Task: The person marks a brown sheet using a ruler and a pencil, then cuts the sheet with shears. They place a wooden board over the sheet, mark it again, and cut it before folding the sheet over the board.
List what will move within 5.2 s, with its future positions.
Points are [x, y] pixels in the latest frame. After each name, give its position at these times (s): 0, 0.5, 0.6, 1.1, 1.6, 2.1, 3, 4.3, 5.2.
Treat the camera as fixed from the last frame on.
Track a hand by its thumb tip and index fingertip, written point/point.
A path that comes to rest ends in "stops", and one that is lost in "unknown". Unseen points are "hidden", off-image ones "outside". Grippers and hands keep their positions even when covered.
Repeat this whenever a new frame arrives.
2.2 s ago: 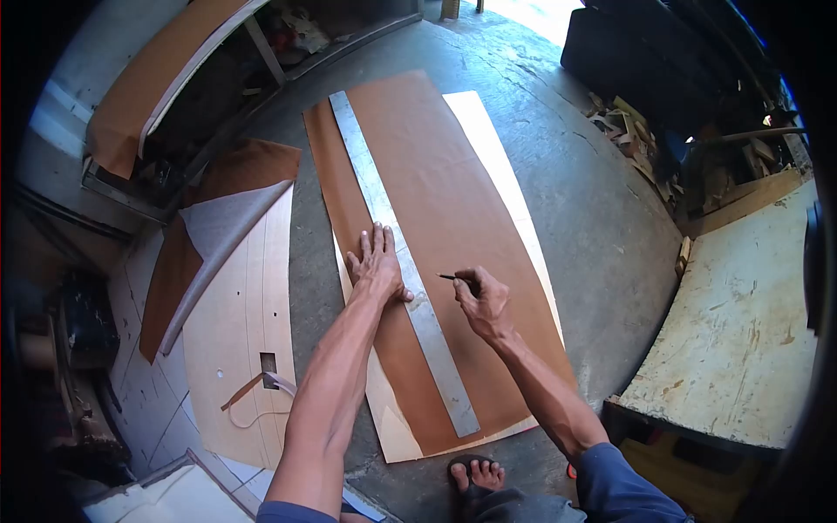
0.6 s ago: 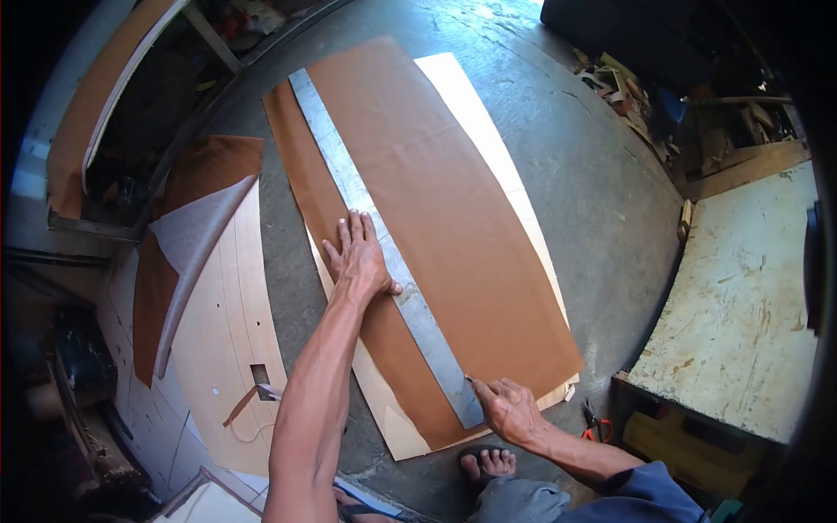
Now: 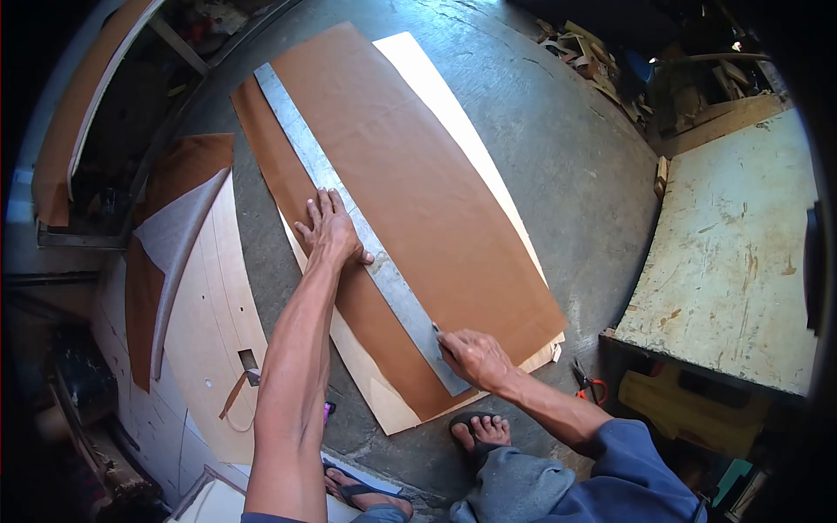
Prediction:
dark pencil: [439, 332] [456, 329] [459, 327] [565, 304] [559, 307] [560, 310] [575, 316] [286, 81] [289, 82]
left hand: [370, 263]/[329, 191] [372, 265]/[328, 193] [372, 265]/[328, 192] [371, 263]/[326, 200] [406, 371]/[377, 368] [403, 371]/[394, 378] [377, 331]/[347, 310] [332, 195]/[302, 134] [332, 194]/[301, 135]
right hand: [446, 350]/[448, 345] [466, 338]/[467, 328] [471, 326]/[476, 321] [551, 309]/[556, 300] [543, 315]/[557, 303] [550, 315]/[560, 311] [570, 310]/[572, 288] [288, 80]/[288, 76] [291, 83]/[297, 90]

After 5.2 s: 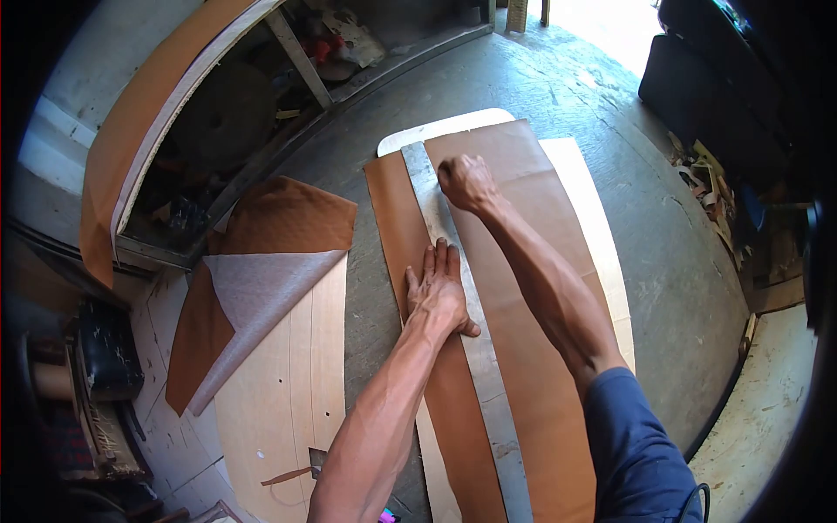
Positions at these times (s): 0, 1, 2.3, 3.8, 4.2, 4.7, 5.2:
long metal ruler: [471, 320] [467, 349] [531, 359] [560, 422] stops
dark pencil: [442, 167] [543, 498] [591, 494] [628, 516] [614, 522] [607, 522] [607, 522]
left hand: [473, 336]/[448, 247] [462, 480]/[434, 468] [487, 481]/[472, 470] [534, 452]/[525, 423] [521, 464]/[509, 437] [544, 483]/[544, 455] [550, 486]/[546, 456]
right hand: [445, 170]/[450, 181] outside/[536, 503] [553, 516]/[580, 501] outside/[623, 516] outside outside outside

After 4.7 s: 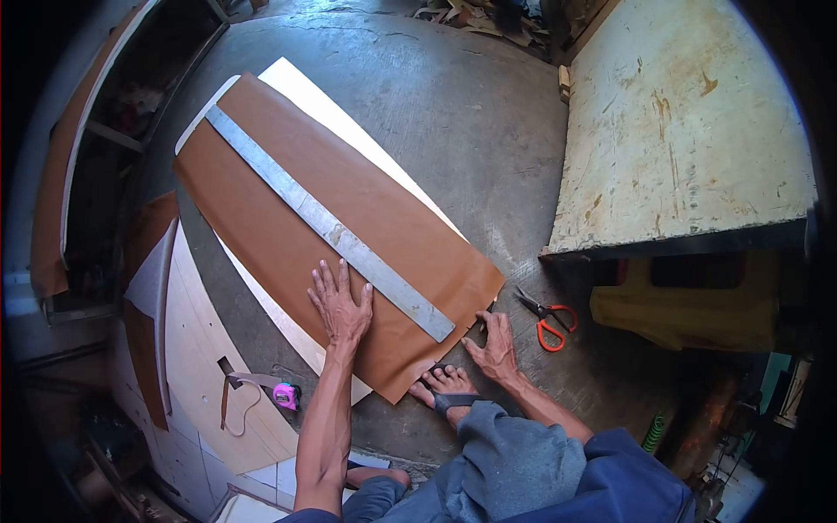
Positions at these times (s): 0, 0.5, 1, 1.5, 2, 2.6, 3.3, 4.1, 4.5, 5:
long metal ruler: [324, 224] [324, 224] [324, 224] [325, 221] [324, 221] [316, 209] [314, 207] [312, 201] stops
dark pencil: [490, 307] [491, 307] [491, 306] [461, 315] [439, 298] [429, 294] [428, 294] [274, 157] [213, 101] [225, 112]
left hand: [367, 287]/[340, 260] [373, 287]/[343, 260] [373, 286]/[343, 259] [344, 263]/[312, 240] [330, 234]/[295, 197] [330, 232]/[285, 190] unknown
right hand: [468, 340]/[481, 313] [468, 341]/[481, 314] [469, 340]/[479, 314] [461, 318]/[460, 309] [441, 304]/[440, 296] [429, 297]/[428, 294] [428, 297]/[427, 294] [274, 159]/[281, 158] [211, 101]/[216, 102] [223, 113]/[230, 113]

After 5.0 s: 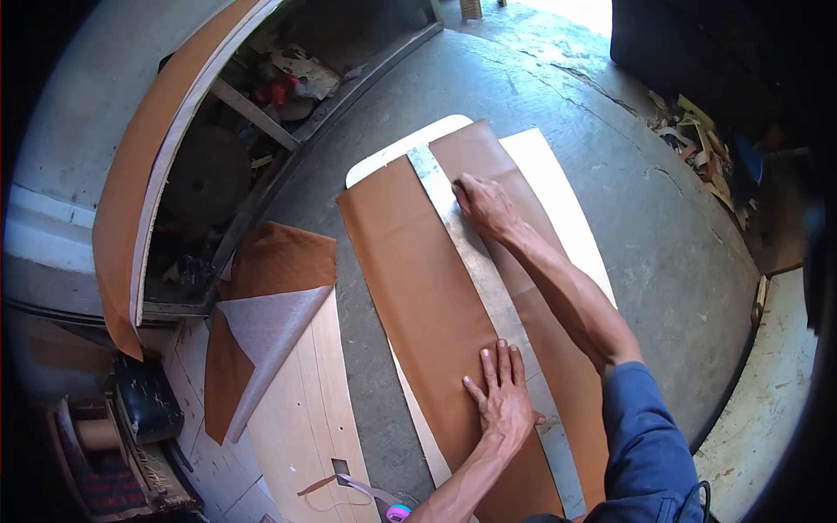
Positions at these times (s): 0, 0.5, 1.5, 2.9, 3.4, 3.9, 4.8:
brown leather-like sheet: [468, 318] [468, 318] [468, 318] [527, 428] [532, 426] [524, 409] [514, 415]
long metal ruler: [505, 318] [505, 318] [520, 359] [712, 370] stops
dark pencil: [458, 186] [542, 346] [597, 492] hidden hidden hidden hidden
right hand: [456, 187]/[463, 189] [541, 353]/[543, 347] [561, 510]/[586, 494] [625, 481]/[640, 467] [608, 500]/[617, 493] [609, 476]/[618, 450] [608, 477]/[613, 460]

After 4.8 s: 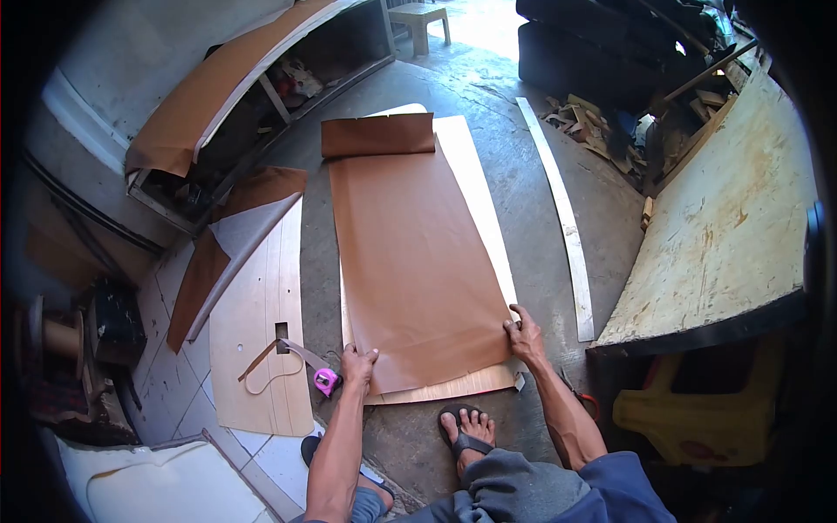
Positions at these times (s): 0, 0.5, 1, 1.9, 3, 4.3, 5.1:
long metal ruler: [564, 211] [564, 211] [560, 216] [461, 304] [471, 319] hidden [458, 310]
left hand: [376, 351]/[365, 344] [380, 356]/[371, 351] [397, 352]/[383, 345] [465, 342]/[455, 314] [476, 358]/[467, 321] unknown
right hand: [508, 320]/[511, 310] [553, 309]/[569, 301] [572, 308]/[580, 311] [516, 421]/[521, 431] [519, 442]/[525, 447] [479, 314]/[480, 316] [475, 324]/[478, 320]

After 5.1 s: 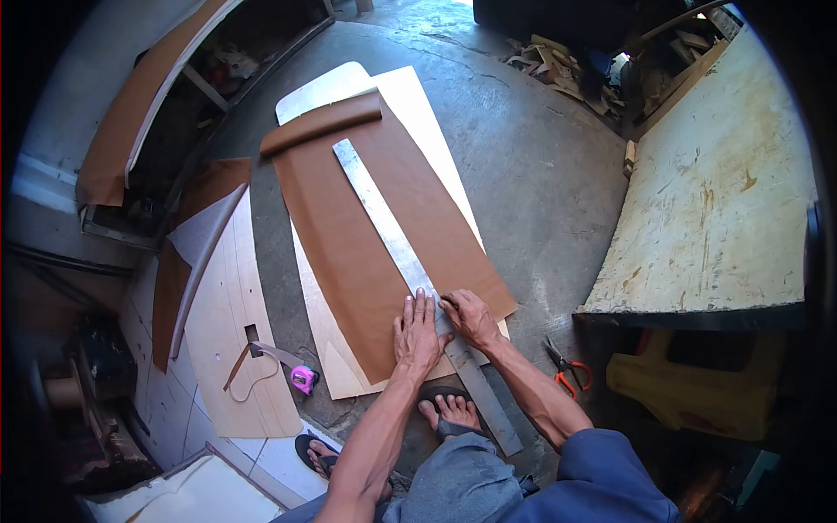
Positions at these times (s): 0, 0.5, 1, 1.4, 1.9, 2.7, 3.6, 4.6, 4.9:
brown leather-like sheet: [382, 233] [382, 233] [382, 233] [382, 233] [382, 233] [382, 233] [375, 232] [368, 237] [335, 258]
long metal ruler: [424, 290] [420, 287] [513, 228] [550, 228] [537, 229] stops
left hand: [449, 335]/[429, 296] [447, 336]/[428, 296] [239, 382]/[233, 369] [248, 377]/[233, 366] [249, 353]/[231, 342] [243, 352]/[229, 341] [346, 340]/[326, 324] [309, 343]/[319, 334] [279, 366]/[289, 358]
right hand: [444, 305]/[447, 299] [464, 374]/[474, 355] [428, 407]/[440, 390] [526, 327]/[546, 309] [206, 258]/[219, 230] [269, 238]/[289, 227] [457, 291]/[475, 286] [449, 303]/[468, 302] [412, 333]/[411, 320]

